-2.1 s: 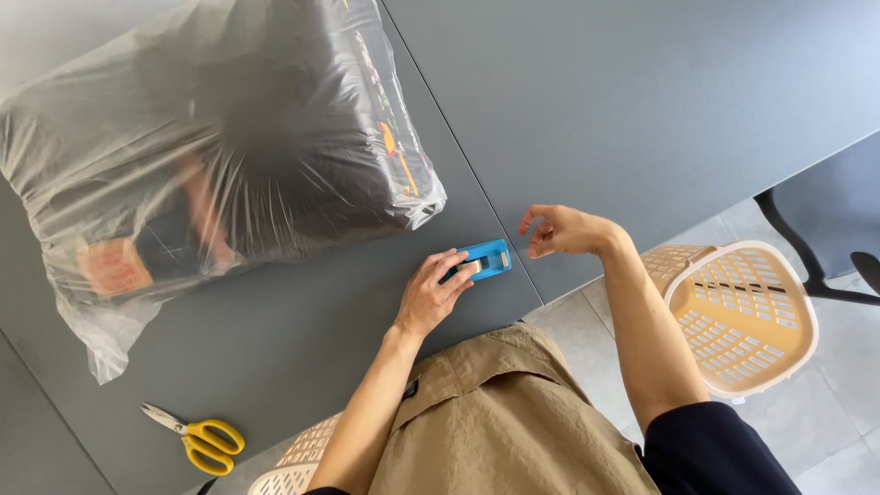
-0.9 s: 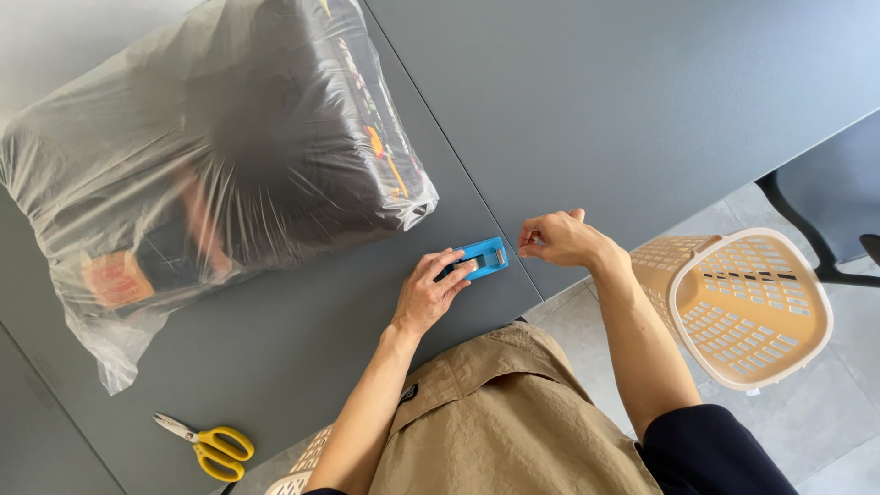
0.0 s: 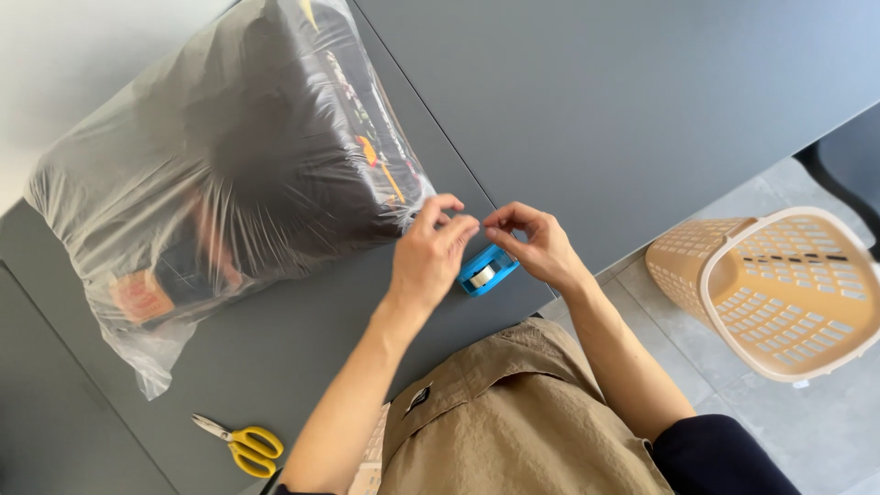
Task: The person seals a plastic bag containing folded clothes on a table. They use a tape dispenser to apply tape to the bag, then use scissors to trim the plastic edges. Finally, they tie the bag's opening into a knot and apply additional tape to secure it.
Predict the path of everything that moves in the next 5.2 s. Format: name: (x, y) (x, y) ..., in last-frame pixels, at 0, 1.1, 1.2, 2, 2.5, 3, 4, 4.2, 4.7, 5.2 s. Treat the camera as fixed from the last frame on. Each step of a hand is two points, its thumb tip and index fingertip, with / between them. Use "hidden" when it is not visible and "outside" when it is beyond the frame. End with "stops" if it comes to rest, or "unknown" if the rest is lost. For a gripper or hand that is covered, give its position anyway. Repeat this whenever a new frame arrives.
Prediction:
clear plastic bag of folded clothes: (227, 172) (248, 164) (248, 164) (249, 162) (246, 166) (237, 169) (207, 180) (201, 192) (229, 229) (191, 238)
strip of clear tape: (481, 224) (438, 211) (438, 213) (443, 203) (430, 211) (423, 207) hidden hidden hidden hidden
left hand: (474, 227)/(472, 227) (426, 186)/(436, 173) (424, 185)/(437, 176) (428, 212)/(433, 190) (420, 216)/(420, 213) (380, 221)/(392, 219) (81, 99)/(110, 117) (66, 119)/(82, 164) (167, 294)/(191, 304) (90, 230)/(110, 201)
right hand: (485, 235)/(486, 226) (442, 207)/(450, 201) (441, 209)/(448, 203) (447, 200)/(454, 196) (426, 218)/(431, 214) (425, 219)/(433, 209) (357, 262)/(372, 237) (339, 246)/(372, 219) (324, 142)/(344, 132) (227, 121)/(261, 109)

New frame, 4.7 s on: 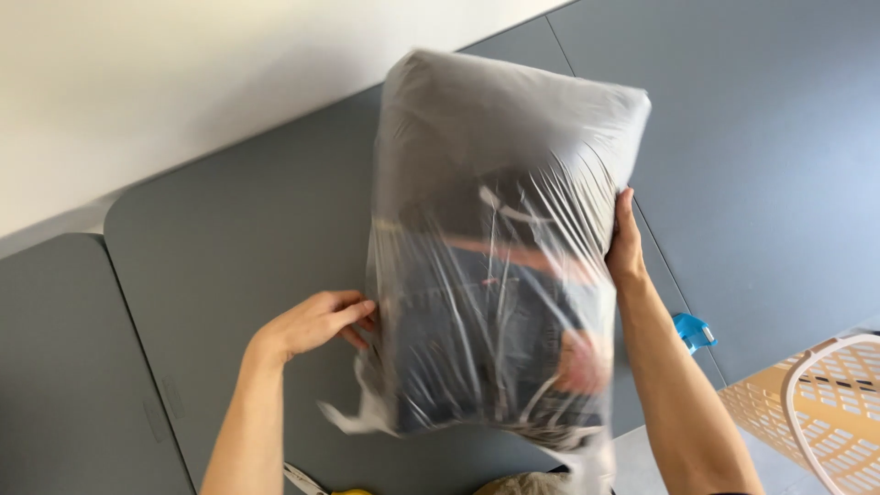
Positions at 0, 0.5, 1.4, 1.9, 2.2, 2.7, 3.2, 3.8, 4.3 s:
clear plastic bag of folded clothes: (498, 247) (474, 248) (479, 263) (472, 266) (474, 268) (483, 274) (467, 257) (492, 280) (481, 265)
blue tape dispenser: (687, 334) (687, 334) (687, 334) (687, 334) (687, 334) (676, 316) (689, 287) stops
left hand: (376, 305)/(380, 322) (351, 218)/(342, 194) (402, 466)/(373, 413) (365, 456)/(371, 450) (544, 436)/(553, 435) (604, 413)/(612, 415) (594, 426)/(602, 428) (615, 413)/(623, 406) (435, 456)/(426, 461)
right hand: (630, 184)/(594, 179) (558, 143)/(542, 140) (668, 350)/(659, 318) (642, 393)/(644, 391) (673, 394)/(688, 401) (689, 335)/(690, 306) (651, 386)/(655, 386) (634, 422)/(639, 414) (626, 384)/(638, 378)

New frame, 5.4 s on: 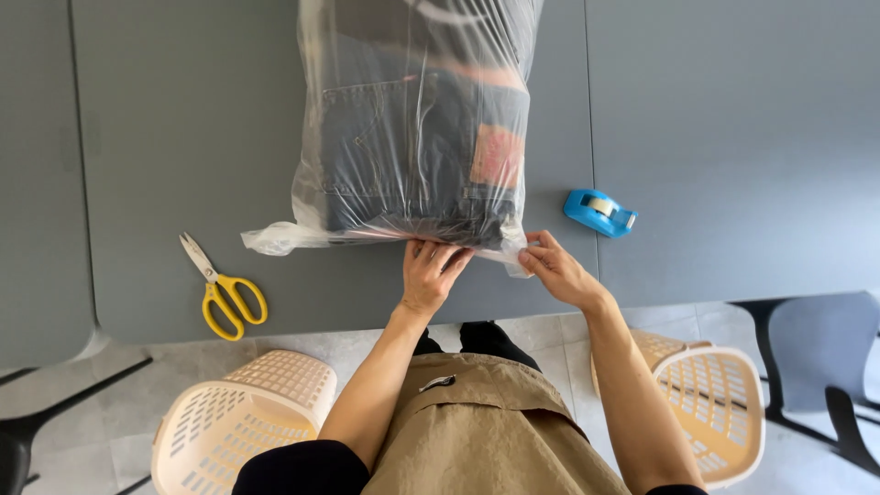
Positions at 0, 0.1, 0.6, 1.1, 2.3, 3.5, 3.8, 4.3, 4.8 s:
left hand: (468, 247)/(474, 247) (469, 247)/(477, 246) (468, 250)/(475, 251) (477, 258)/(477, 253) (497, 256)/(486, 254) (458, 281)/(466, 270) (473, 257)/(479, 256) (490, 242)/(492, 245) (493, 248)/(490, 251)
right hand: (520, 257)/(530, 274) (524, 254)/(533, 272) (492, 255)/(506, 253) (490, 261)/(487, 277) (507, 265)/(503, 270) (483, 250)/(478, 257) (487, 249)/(483, 251) (490, 252)/(504, 261) (493, 278)/(497, 290)

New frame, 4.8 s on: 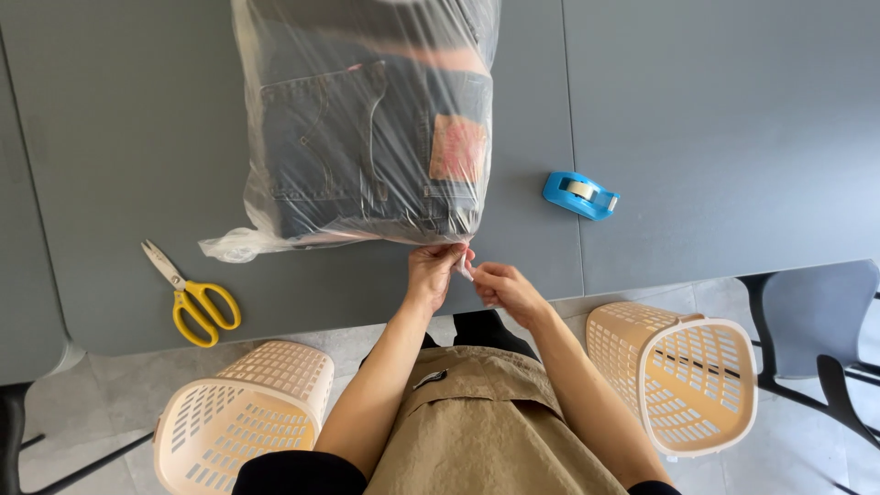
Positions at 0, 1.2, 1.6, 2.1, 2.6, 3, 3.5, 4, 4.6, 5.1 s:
left hand: (469, 241)/(467, 244) (462, 266)/(464, 256) (460, 283)/(464, 278) (438, 267)/(445, 265) (467, 242)/(467, 242) (470, 246)/(465, 251) (462, 265)/(462, 269) (456, 292)/(459, 291) (447, 258)/(449, 252) (466, 238)/(470, 244)
right hand: (470, 273)/(474, 285) (456, 242)/(448, 251) (460, 243)/(457, 250) (460, 244)/(460, 247) (463, 248)/(477, 262) (486, 247)/(479, 250) (457, 245)/(450, 252) (460, 243)/(457, 249) (459, 244)/(457, 246) (461, 242)/(461, 261)

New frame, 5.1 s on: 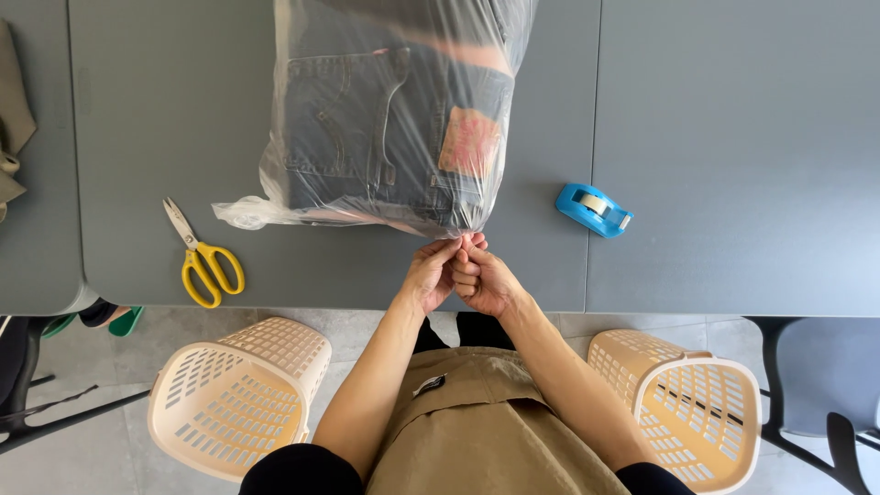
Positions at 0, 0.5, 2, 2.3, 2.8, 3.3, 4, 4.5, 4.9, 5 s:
left hand: (467, 231)/(470, 238) (470, 237)/(469, 243) (472, 242)/(469, 242) (471, 247)/(471, 245) (463, 249)/(457, 244) (466, 244)/(465, 241) stops
right hand: (464, 236)/(461, 255) (487, 242)/(487, 259) (468, 256)/(474, 248) (457, 249)/(446, 256) (455, 244)/(452, 252) (468, 246)/(472, 249) (471, 253)/(486, 235) (476, 244)/(494, 231) (474, 239)/(478, 237) (474, 238)/(473, 236)

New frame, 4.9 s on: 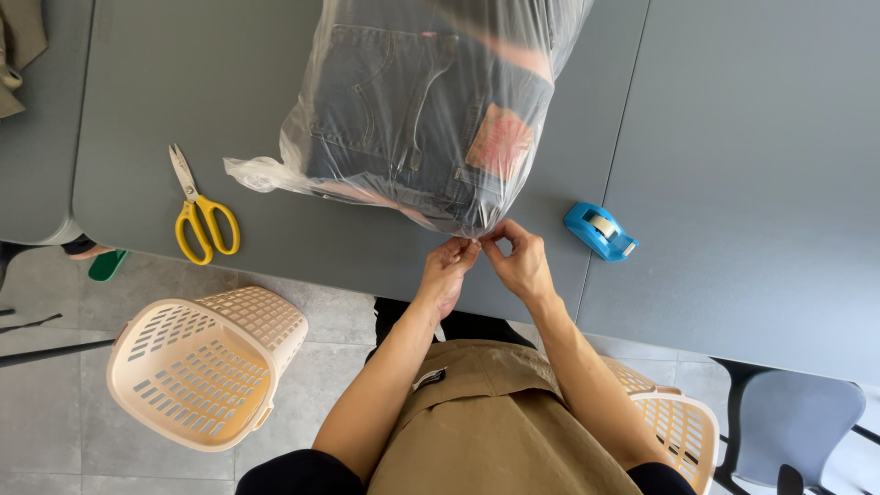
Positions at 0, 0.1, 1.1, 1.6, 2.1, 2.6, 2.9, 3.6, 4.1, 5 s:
clear plastic bag of folded clothes: (435, 85) (435, 84) (436, 85) (435, 85) (433, 86) (423, 100) (422, 105) (427, 106) (439, 80) (421, 26)
yellow-handled scissors: (198, 205) (198, 205) (198, 205) (198, 205) (198, 205) (198, 205) (198, 205) (198, 205) (206, 206) (213, 214)
left hand: (482, 240)/(483, 243) (478, 243)/(479, 247) (473, 247)/(472, 246) (468, 244)/(470, 243) (464, 240)/(472, 239) (473, 233)/(477, 242) (471, 228)/(481, 237) (474, 231)/(483, 231) (233, 250)/(204, 241) (189, 237)/(190, 230)
right hand: (482, 242)/(486, 240) (482, 241)/(482, 239) (475, 241)/(481, 243) (475, 241)/(478, 250) (479, 248)/(480, 259) (478, 250)/(479, 262) (482, 250)/(481, 260) (476, 257)/(478, 266) (530, 174)/(540, 143) (205, 249)/(224, 239)

